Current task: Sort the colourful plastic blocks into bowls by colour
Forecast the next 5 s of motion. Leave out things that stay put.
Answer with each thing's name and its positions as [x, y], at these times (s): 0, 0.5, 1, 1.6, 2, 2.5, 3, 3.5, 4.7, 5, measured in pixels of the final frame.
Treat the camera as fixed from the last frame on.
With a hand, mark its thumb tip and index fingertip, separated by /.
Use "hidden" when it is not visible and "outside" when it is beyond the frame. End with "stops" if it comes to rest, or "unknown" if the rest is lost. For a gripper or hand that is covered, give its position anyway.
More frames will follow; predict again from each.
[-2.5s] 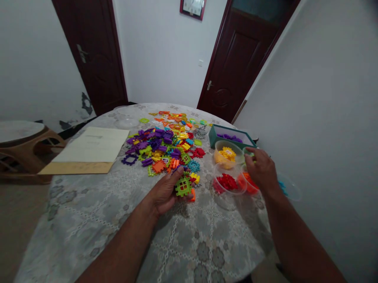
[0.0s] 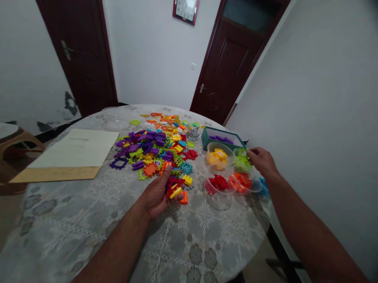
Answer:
red frame block: [174, 186] [175, 185] [173, 193] [204, 176] hidden hidden hidden hidden hidden hidden
yellow double-tube block: [176, 193] [176, 193] [176, 197] [172, 194] [172, 198] [174, 201] [178, 190] [181, 193] hidden hidden
green flat block: hidden hidden hidden hidden [175, 179] [191, 182] [245, 160] hidden hidden hidden
purple double-tube block: hidden hidden hidden [172, 184] [174, 188] [177, 191] [174, 183] [176, 182] [183, 180] [190, 187]
left hand: [172, 168]/[178, 175] [170, 167]/[177, 174] [171, 168]/[181, 175] [167, 166]/[176, 174] [171, 167]/[182, 177] [181, 172]/[188, 182] [176, 191]/[184, 173] [181, 195]/[186, 172] [191, 188]/[188, 176] [193, 193]/[197, 196]
right hand: [247, 152]/[247, 153] [234, 161]/[230, 159] [186, 192]/[181, 184] [213, 180]/[211, 181] [221, 180]/[216, 174] [203, 185]/[196, 181] [254, 161]/[250, 159] [210, 187]/[203, 178] [230, 157]/[226, 154] [201, 188]/[193, 181]

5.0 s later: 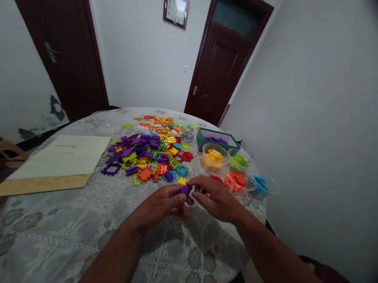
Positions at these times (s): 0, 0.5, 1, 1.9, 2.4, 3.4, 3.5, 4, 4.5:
purple double-tube block: [185, 190] [206, 166] hidden hidden hidden hidden hidden hidden hidden
left hand: [189, 196]/[193, 198] [183, 185]/[178, 194] [182, 195]/[182, 183] [165, 181]/[162, 168] [171, 178]/[151, 163] [170, 169]/[162, 163] [170, 169]/[162, 164] [165, 172]/[161, 159] [166, 170]/[159, 162]
right hand: [197, 190]/[189, 184] [209, 167]/[206, 164] [208, 163]/[202, 162] [179, 235]/[178, 236] [180, 231]/[172, 232] [180, 228]/[170, 228] [180, 228]/[171, 228] [180, 227]/[171, 227] [178, 228]/[169, 226]

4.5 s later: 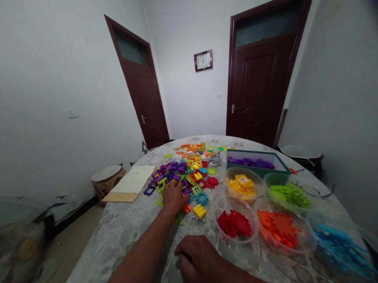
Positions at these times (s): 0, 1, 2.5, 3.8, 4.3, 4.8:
purple double-tube block: hidden hidden hidden [189, 202] [191, 209] [192, 214]
orange ridged tube block: hidden hidden [170, 199] [182, 205] [184, 209] [184, 213]
orange gear block: hidden hidden [171, 207] [181, 217] [182, 221] [180, 225]
left hand: [187, 195]/[182, 186] [186, 195]/[187, 187] [170, 187]/[171, 186] [184, 195]/[188, 194] [187, 201]/[195, 200] [190, 205]/[197, 199]
right hand: [183, 264]/[175, 256] [185, 263]/[176, 258] [187, 249]/[179, 245] [220, 178]/[216, 169] [213, 174]/[210, 171] [209, 191]/[208, 186]

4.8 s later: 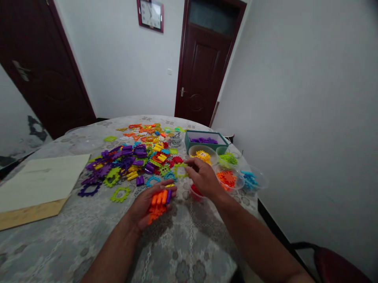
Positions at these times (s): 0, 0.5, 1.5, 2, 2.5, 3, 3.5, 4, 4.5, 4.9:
green frame block: [181, 170] [227, 150] hidden hidden hidden hidden hidden hidden hidden hidden
purple double-tube block: [169, 196] [164, 189] [165, 193] [188, 161] hidden hidden hidden hidden hidden hidden
orange ridged tube block: [159, 198] [155, 196] [157, 201] [155, 191] [158, 190] [167, 181] [222, 170] hidden hidden hidden
orange gear block: [157, 211] [155, 205] [157, 209] [154, 203] [156, 202] [159, 205] [155, 200] [156, 199] [180, 184] hidden
left hand: [166, 188]/[170, 181] [162, 189]/[164, 176] [164, 192]/[167, 177] [158, 183]/[161, 178] [157, 184]/[164, 177] [159, 178]/[168, 180] [149, 175]/[162, 177] [147, 175]/[161, 177] stops
right hand: [187, 169]/[184, 165] [233, 150]/[231, 149] [165, 198]/[159, 190] [189, 163]/[185, 158] [176, 174]/[171, 168] [174, 184]/[169, 174] [226, 168]/[224, 163] [170, 209]/[162, 200] [192, 188]/[187, 183] [233, 172]/[230, 169]

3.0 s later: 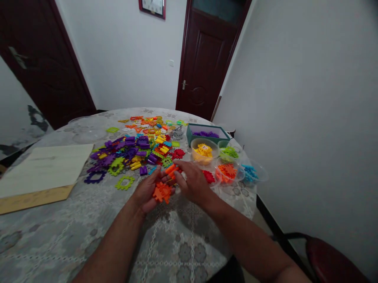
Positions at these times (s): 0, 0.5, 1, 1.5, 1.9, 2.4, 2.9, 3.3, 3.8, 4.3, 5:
orange double-tube block: hidden hidden hidden hidden hidden hidden hidden [161, 183] [161, 183] [163, 186] [162, 190]
yellow double-tube block: [173, 180] [173, 180] [173, 180] [173, 180] [173, 180] [173, 180] [173, 180] [173, 180] [173, 180] [167, 182] [167, 187]
orange ridged tube block: [171, 170] [224, 161] hidden hidden hidden hidden hidden hidden hidden hidden hidden
orange gear block: [162, 192] [158, 187] [159, 187] [184, 173] hidden hidden hidden hidden hidden hidden hidden
orange square block: hidden hidden hidden [159, 188] [159, 187] [160, 187] [180, 180] hidden hidden hidden hidden
green frame block: [125, 183] [125, 183] [125, 183] [125, 183] [125, 183] [125, 183] [125, 183] [125, 183] [125, 183] [145, 182] hidden
left hand: [163, 167]/[171, 170] [153, 165]/[165, 166] [150, 164]/[164, 167] [149, 164]/[164, 167] [149, 162]/[164, 166] [147, 162]/[165, 167] [144, 162]/[163, 164] [118, 162]/[128, 161] [147, 186]/[133, 178] [156, 196]/[146, 175] [160, 209]/[159, 180]
right hand: [178, 172]/[173, 164] [228, 160]/[226, 155] [173, 195]/[166, 188] [195, 177]/[191, 172] [235, 164]/[232, 161] [180, 196]/[171, 188] [187, 181]/[181, 173] [234, 165]/[232, 158] [177, 192]/[173, 178] [170, 188]/[168, 181] [169, 191]/[166, 186]

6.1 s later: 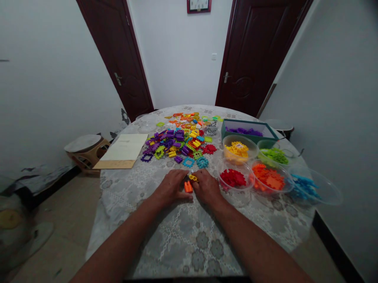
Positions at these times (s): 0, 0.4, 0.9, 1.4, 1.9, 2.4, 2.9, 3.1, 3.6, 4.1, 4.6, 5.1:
orange double-tube block: [188, 187] [187, 177] [188, 171] [181, 166] [179, 158] [181, 162] [181, 162] [195, 155] hidden hidden hidden hidden
yellow double-tube block: [193, 178] [195, 177] [197, 173] [199, 170] [205, 161] [229, 148] hidden hidden hidden hidden hidden hidden
green toothed block: hidden hidden hidden [178, 184] [176, 174] [176, 179] [177, 179] [178, 178] [176, 180] [175, 179] [173, 172] [171, 172]
grey flat block: hidden hidden hidden hidden hidden hidden hidden hidden hidden [192, 167] [199, 144] hidden
grey lattice block: hidden hidden hidden hidden [185, 166] [186, 170] [187, 174] [188, 171] [187, 169] [187, 167] [186, 165] [183, 164]
left hand: [191, 195]/[190, 174] [186, 182]/[192, 175] [186, 177]/[190, 169] [186, 172]/[185, 162] [183, 162]/[183, 155] [185, 167]/[188, 158] [187, 168]/[190, 159] [187, 166]/[190, 156] [188, 167]/[191, 155] [186, 165]/[190, 156] [181, 159]/[182, 156] [179, 159]/[180, 155]
right hand: [194, 181]/[191, 178] [196, 179]/[192, 176] [191, 175]/[190, 174] [192, 171]/[195, 168] [211, 164]/[208, 160] [238, 143]/[238, 138] [189, 164]/[184, 161] [202, 159]/[199, 157] [259, 162]/[258, 158] [191, 171]/[190, 165] [201, 143]/[202, 140] unknown

